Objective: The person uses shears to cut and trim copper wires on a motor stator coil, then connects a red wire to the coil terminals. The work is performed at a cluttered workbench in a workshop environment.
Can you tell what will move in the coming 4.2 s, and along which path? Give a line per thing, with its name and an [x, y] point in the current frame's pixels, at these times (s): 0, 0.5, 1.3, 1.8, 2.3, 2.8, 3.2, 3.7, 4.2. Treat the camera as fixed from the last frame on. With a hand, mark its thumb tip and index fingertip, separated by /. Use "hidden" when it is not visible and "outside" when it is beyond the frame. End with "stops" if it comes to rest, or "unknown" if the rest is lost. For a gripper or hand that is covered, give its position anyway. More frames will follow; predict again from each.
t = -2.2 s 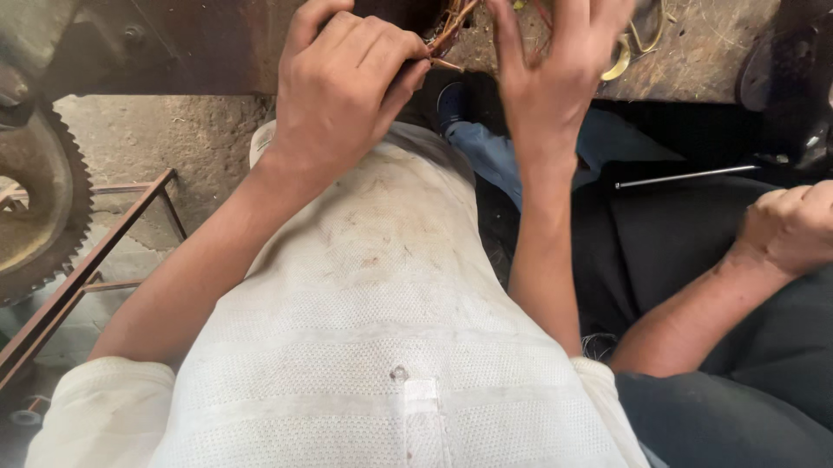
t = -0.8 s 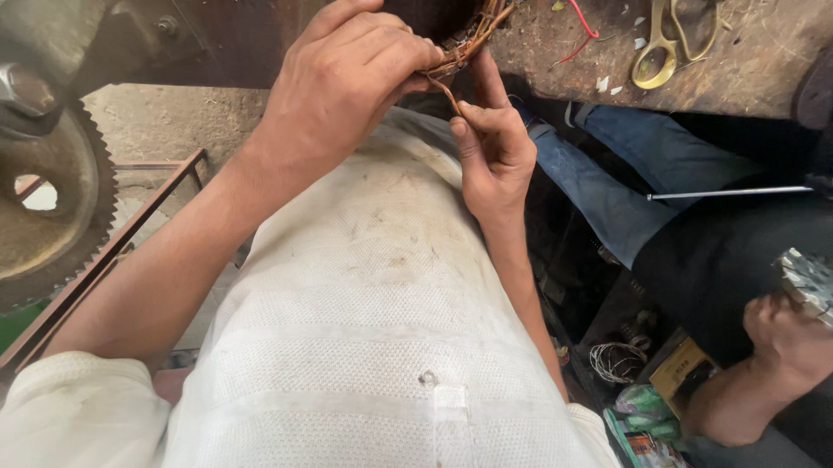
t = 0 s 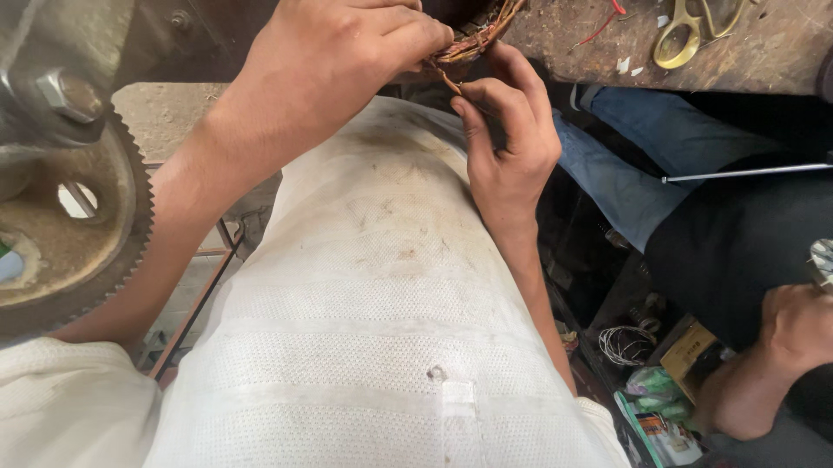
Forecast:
copper-wound motor stator with leads: [456, 10] outside stops
brass-handled shears: [690, 13] [690, 13] outside outside outside [559, 164] [502, 169] [492, 156] [493, 163]
left hand: [407, 58]/[424, 39] [460, 92]/[462, 77] [440, 19]/[439, 16] [434, 4]/outside [422, 23]/[431, 12] [430, 44]/[441, 32] [432, 51]/[445, 33] [438, 66]/[445, 49] [441, 60]/[447, 49]
right hand: [460, 105]/[472, 93] [474, 125]/[485, 103] [699, 5]/outside [691, 3]/outside [723, 38]/[723, 38] [502, 177]/[519, 180] [438, 186]/[493, 178] [439, 178]/[495, 171] [453, 175]/[500, 172]

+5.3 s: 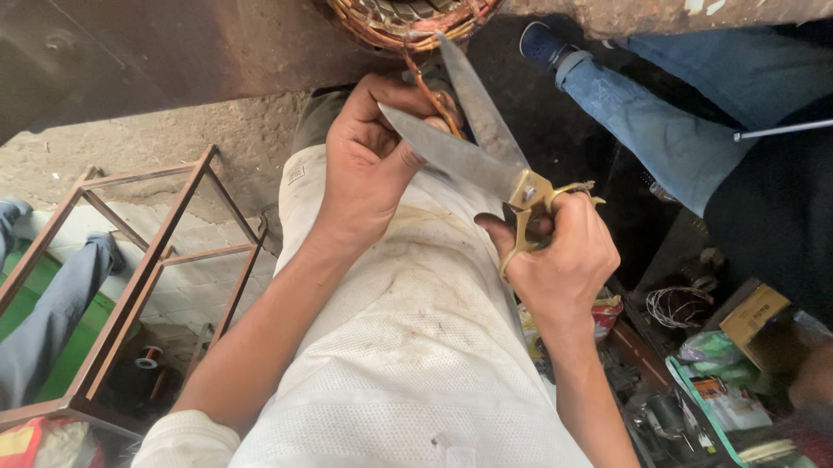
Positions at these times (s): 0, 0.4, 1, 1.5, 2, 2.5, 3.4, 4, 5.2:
brass-handled shears: [527, 191] [511, 181] [508, 166] [631, 166] [511, 187] [514, 172] [684, 214] outside [812, 22]
left hand: [436, 135]/[423, 117] [441, 128]/[424, 105] [429, 134]/[407, 97] [432, 123]/[429, 84] [434, 132]/[413, 85] [438, 134]/[412, 86] [431, 142]/[452, 93] [457, 133]/[463, 107] [440, 142]/[418, 132]
right hand: [473, 220]/[541, 219] [451, 209]/[530, 199] [462, 192]/[530, 194] [536, 187]/[578, 187] [464, 214]/[525, 211] [468, 204]/[532, 208] [582, 193]/[600, 208] [730, 45]/outside [473, 124]/[477, 113]

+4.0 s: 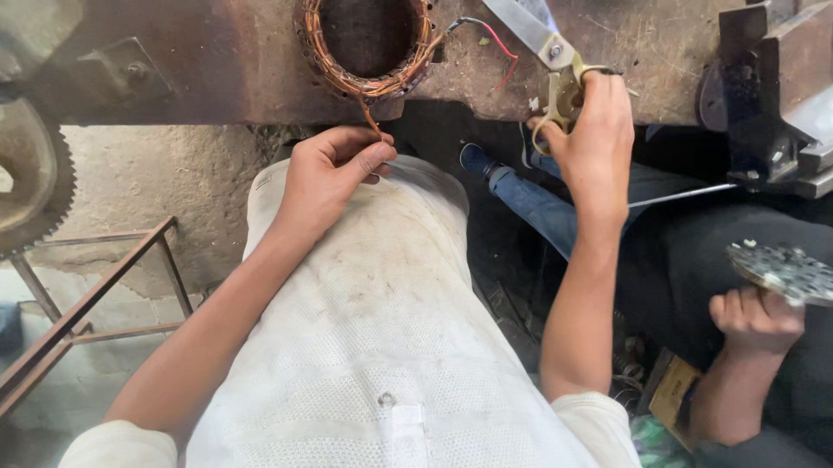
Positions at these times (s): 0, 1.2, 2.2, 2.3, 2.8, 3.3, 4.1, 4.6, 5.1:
brass-handled shears: [557, 53] [521, 72] [536, 68] [537, 73] [517, 67] [524, 90] [412, 185] [416, 181] [434, 180]
left hand: [382, 148]/[387, 140] [366, 134]/[352, 117] [373, 123]/[365, 107] [372, 123]/[366, 108] [378, 124]/[375, 109] [377, 114]/[376, 100] [376, 121]/[375, 110] [375, 133]/[375, 111] [380, 122]/[374, 113]
right hand: [538, 124]/[579, 81] [388, 134]/[389, 125] [585, 58]/[578, 71] [584, 65]/[574, 80] [539, 73]/[537, 62] [486, 156]/[496, 150] [371, 215]/[413, 218] [392, 202]/[418, 214] [408, 193]/[429, 206]

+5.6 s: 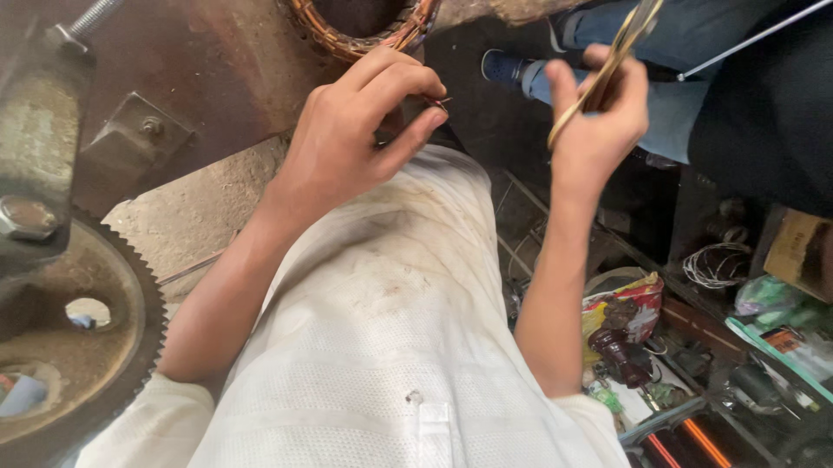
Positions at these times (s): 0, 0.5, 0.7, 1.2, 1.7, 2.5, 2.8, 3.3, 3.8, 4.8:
copper-wound motor stator with leads: [364, 13] outside outside outside outside outside stops
brass-handled shears: [635, 26] outside outside outside outside outside outside outside outside outside
left hand: [439, 114]/[435, 89] outside outside outside outside outside unknown
right hand: [550, 56]/[592, 48] outside outside outside outside outside unknown

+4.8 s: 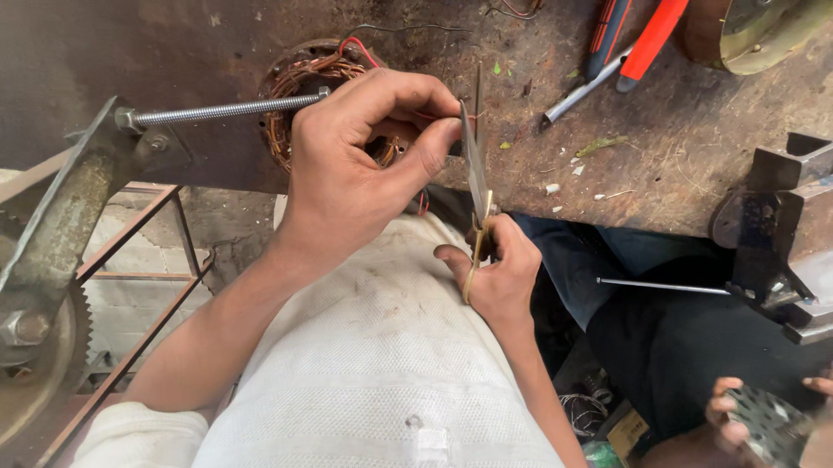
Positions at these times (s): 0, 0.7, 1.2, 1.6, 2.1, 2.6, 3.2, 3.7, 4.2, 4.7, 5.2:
brass-handled shears: [484, 208] [500, 179] [553, 179] [589, 168] [582, 172] [528, 170] [528, 154] [530, 150] [722, 158] [764, 108] [772, 113]
red insulated wire: [368, 57] [370, 51] [364, 24] stops
thin black wire: [406, 27] [406, 27] [406, 27] [423, 29] [449, 33] [482, 37] [467, 57] [466, 63] [482, 64] [498, 73] [503, 101]
left hand: [449, 126]/[449, 108] [440, 115]/[437, 100] [475, 117]/[464, 49] [465, 15]/outside [459, 28]/[461, 19] [512, 51]/[511, 20] [481, 66]/[484, 48] [496, 61]/[494, 41] [495, 73]/[509, 32] [494, 80]/[511, 37] [506, 110]/[497, 90]
right hand: [432, 251]/[480, 239] [464, 203]/[498, 214] [488, 200]/[516, 190] [514, 188]/[524, 197] [523, 183]/[532, 194] [479, 194]/[506, 195] [489, 174]/[522, 189] [496, 172]/[523, 180] [635, 168]/[675, 177] [690, 158]/[733, 155] [501, 105]/[521, 82]

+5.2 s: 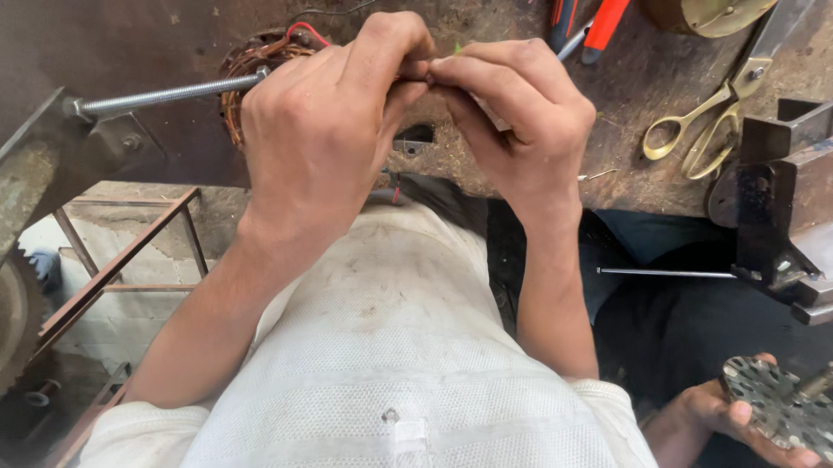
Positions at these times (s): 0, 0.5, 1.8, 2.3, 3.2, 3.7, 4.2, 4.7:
copper-wound motor stator with leads: [280, 97] [280, 97] [223, 114] [203, 121] [131, 147] hidden hidden hidden
left hand: [433, 84]/[410, 60] [331, 175]/[322, 147] [229, 95]/[217, 98] [230, 210]/[223, 190] [299, 297]/[293, 287] [229, 328]/[214, 309] [259, 319]/[253, 308] [230, 298]/[237, 291]
right hand: [437, 82]/[443, 51] [500, 68]/[488, 32] [343, 184]/[353, 155] [352, 115]/[365, 102] [352, 336]/[383, 288] [179, 371]/[117, 359] [186, 253]/[186, 250] [199, 223]/[202, 213]

